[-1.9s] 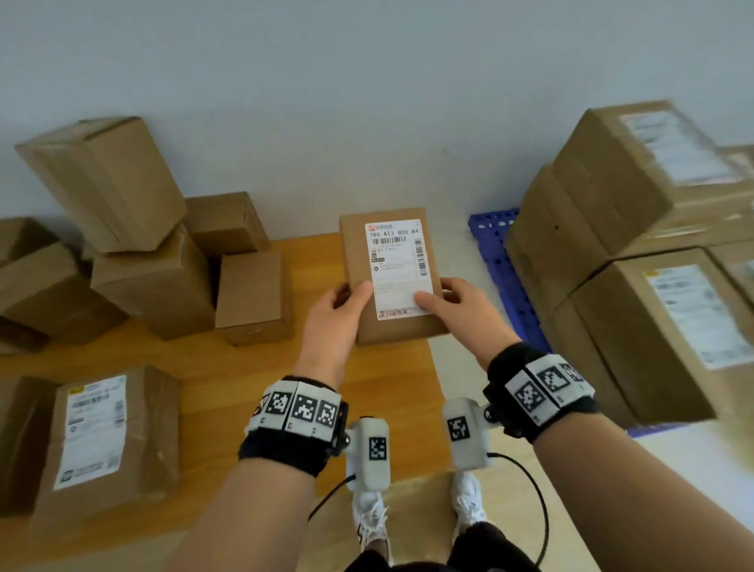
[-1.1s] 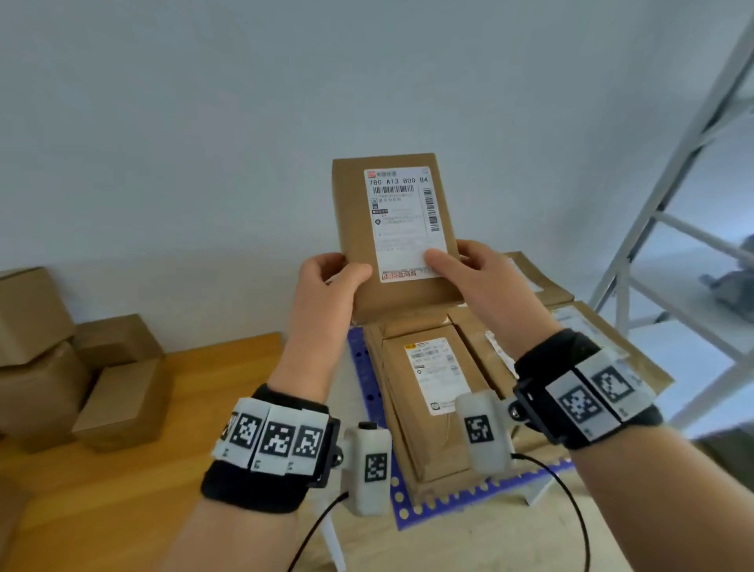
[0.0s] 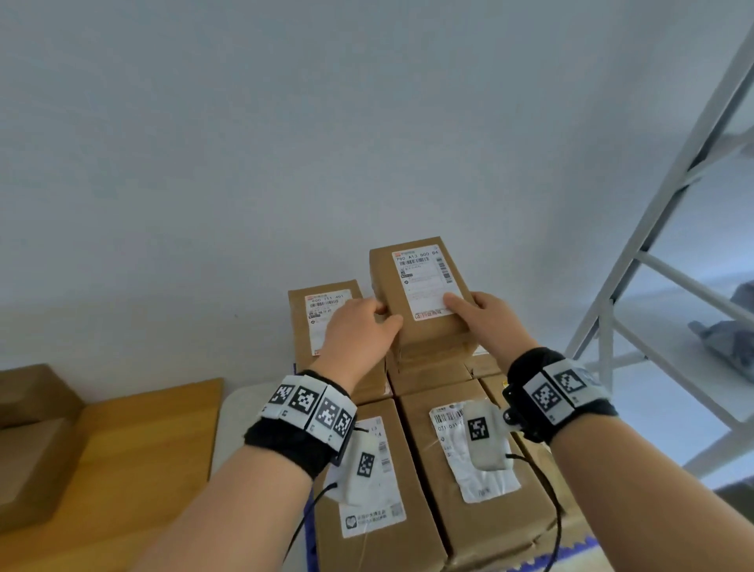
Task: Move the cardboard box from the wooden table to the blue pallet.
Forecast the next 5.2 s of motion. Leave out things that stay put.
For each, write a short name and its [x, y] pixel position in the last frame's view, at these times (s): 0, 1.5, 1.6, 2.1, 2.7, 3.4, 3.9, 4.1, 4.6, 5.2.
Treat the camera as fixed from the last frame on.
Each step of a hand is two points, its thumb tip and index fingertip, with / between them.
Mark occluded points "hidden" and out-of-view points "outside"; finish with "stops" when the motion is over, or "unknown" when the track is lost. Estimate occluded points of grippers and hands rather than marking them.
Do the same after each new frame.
cardboard box with red-logo label: [422, 297] [410, 325] [406, 317] stops
cardboard box with yellow-logo label: outside outside outside outside outside outside outside outside outside [327, 379]
left hand: [401, 313]/[390, 309] [374, 316]/[363, 287] [342, 318]/[332, 286] outside outside outside outside outside outside [210, 544]/[195, 456]
right hand: [445, 293]/[448, 299] [430, 292]/[438, 272] [407, 297]/[415, 270] [84, 457]/[109, 403] outside outside outside outside outside [299, 527]/[338, 460]

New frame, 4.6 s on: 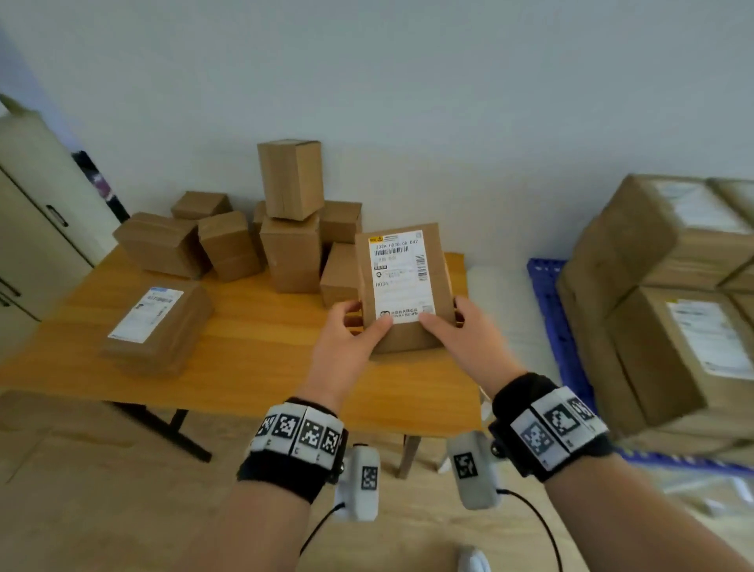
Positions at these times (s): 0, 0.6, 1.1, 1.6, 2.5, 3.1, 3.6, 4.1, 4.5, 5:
cardboard box with yellow-logo label: [404, 287] [734, 240] outside outside [747, 244] [742, 241] outside outside hidden hidden
left hand: [391, 311]/[364, 298] outside outside outside outside outside outside [607, 295]/[573, 266] [425, 370]/[399, 341] [268, 336]/[252, 319]
right hand: [420, 311]/[431, 302] outside outside outside outside outside outside [673, 257]/[657, 217] [485, 340]/[482, 299] [317, 304]/[322, 278]

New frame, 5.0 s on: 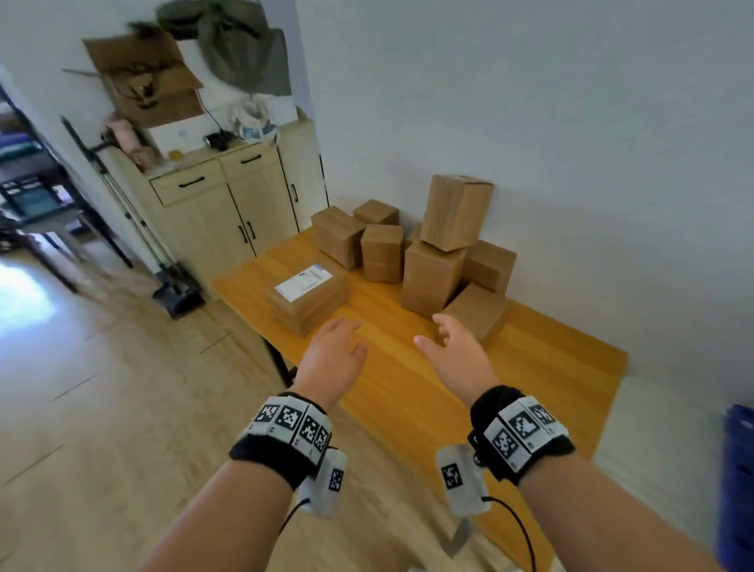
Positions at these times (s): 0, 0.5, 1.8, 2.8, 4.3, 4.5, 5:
cardboard box with blue-logo label: [309, 295] [309, 295] [356, 328] [426, 352] outside outside outside
left hand: [363, 341]/[360, 320] [287, 303]/[292, 290] [322, 321]/[335, 295] [366, 339]/[374, 317] outside outside outside
right hand: [415, 334]/[434, 312] [332, 303]/[348, 289] [350, 322]/[379, 313] [386, 346]/[417, 357] outside outside outside

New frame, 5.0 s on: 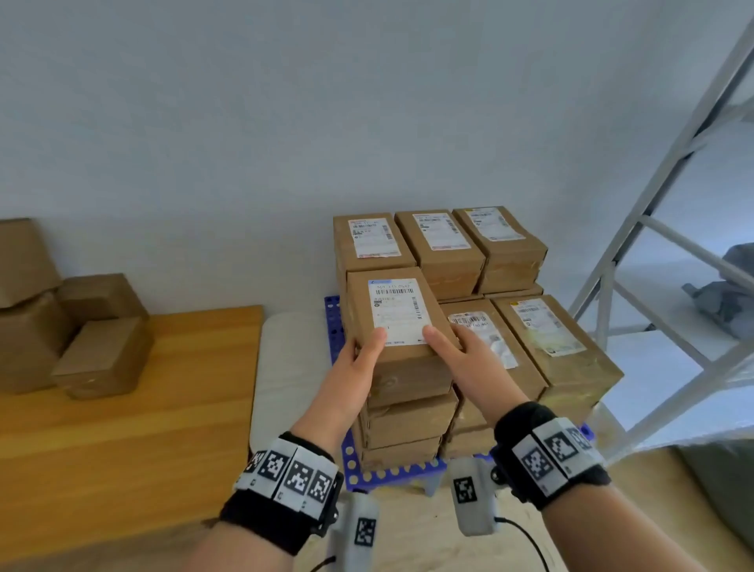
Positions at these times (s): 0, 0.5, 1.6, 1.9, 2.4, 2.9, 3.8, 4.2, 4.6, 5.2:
cardboard box with yellow-logo label: [29, 344] [29, 344] [29, 344] [29, 344] [29, 344] [29, 344] outside outside outside outside
left hand: [388, 323]/[379, 326] [386, 323]/[378, 326] [140, 358]/[145, 340] outside outside outside outside outside outside outside
right hand: [423, 325]/[431, 322] [426, 323]/[429, 320] [232, 323]/[250, 286] [10, 398]/[47, 351] outside outside/[23, 312] outside outside outside outside

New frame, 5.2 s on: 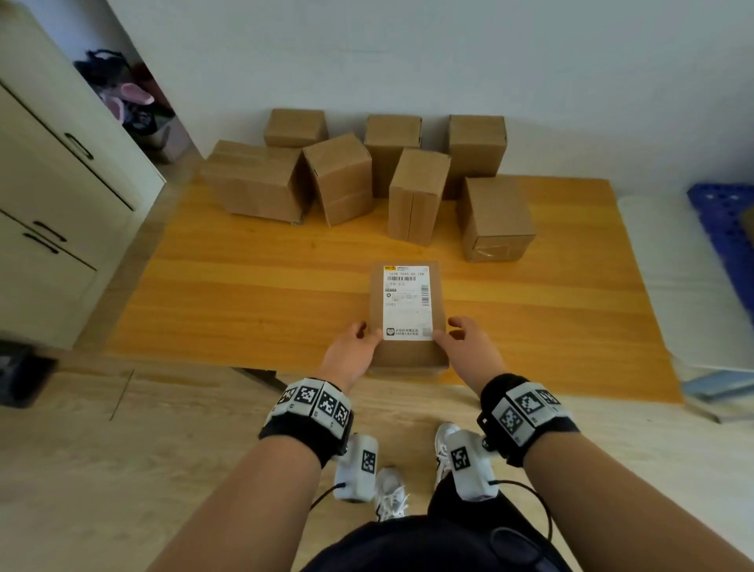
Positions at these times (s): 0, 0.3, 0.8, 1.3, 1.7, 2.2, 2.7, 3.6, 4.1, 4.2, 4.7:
cardboard box with yellow-logo label: [406, 315] [408, 314] [502, 278] outside outside outside outside outside outside outside outside
left hand: [380, 326]/[366, 320] [390, 322]/[376, 318] [478, 288]/[463, 273] outside outside outside outside outside outside outside outside
right hand: [433, 328]/[448, 317] [429, 327]/[441, 317] [526, 306]/[546, 290] outside outside unknown

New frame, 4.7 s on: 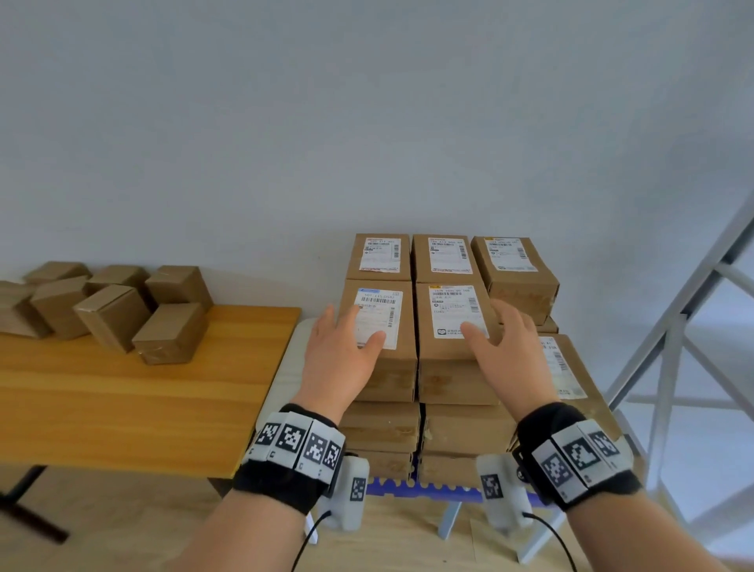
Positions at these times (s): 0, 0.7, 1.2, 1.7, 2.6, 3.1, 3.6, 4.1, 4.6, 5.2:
cardboard box with yellow-logo label: [17, 309] [17, 309] [17, 309] [17, 309] [15, 307] [23, 316] [14, 366] [36, 389] [50, 399] [73, 409]
left hand: [380, 329]/[356, 299] [35, 367]/[24, 337] outside outside outside outside outside outside outside outside/[10, 369]
right hand: [465, 322]/[490, 296] [108, 340]/[131, 317] outside outside outside/[11, 296] outside/[21, 304] outside/[9, 361] [12, 372]/[56, 370] outside/[25, 398] outside/[34, 411]

